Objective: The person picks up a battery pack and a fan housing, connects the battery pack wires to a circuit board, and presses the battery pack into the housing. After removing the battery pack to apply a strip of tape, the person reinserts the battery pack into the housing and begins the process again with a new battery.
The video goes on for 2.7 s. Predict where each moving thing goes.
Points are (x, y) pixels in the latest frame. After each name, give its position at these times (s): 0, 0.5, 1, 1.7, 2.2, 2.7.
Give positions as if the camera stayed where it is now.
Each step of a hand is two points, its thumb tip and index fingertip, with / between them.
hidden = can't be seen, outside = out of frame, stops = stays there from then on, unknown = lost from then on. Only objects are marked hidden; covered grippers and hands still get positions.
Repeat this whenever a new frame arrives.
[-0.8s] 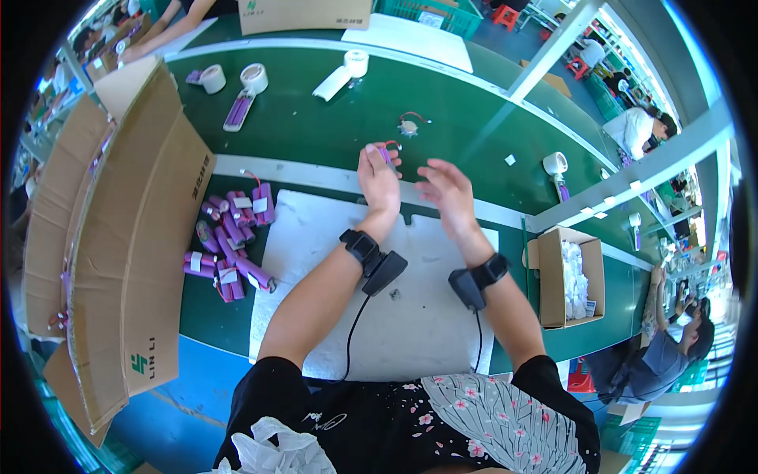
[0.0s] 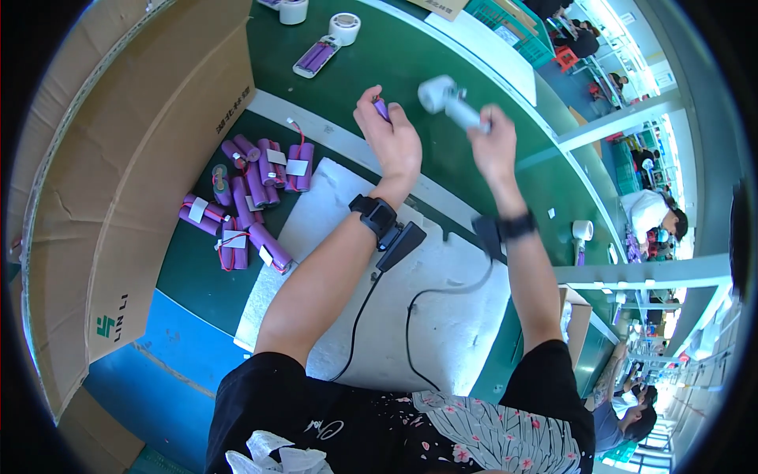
purple battery pack with red wire: (381, 109) (514, 158) (558, 341) (456, 308) (452, 310) (449, 308)
white handheld fan housing: (451, 104) (453, 269) stops
left hand: (391, 103)/(379, 91) (530, 158)/(520, 121) (452, 294)/(469, 269) (426, 290)/(438, 282) (428, 295)/(441, 282) (421, 287)/(431, 286)
right hand: (471, 129)/(479, 128) (440, 339)/(445, 330) (539, 349)/(541, 334) (441, 293)/(454, 292) (438, 299)/(449, 294) (437, 305)/(443, 293)

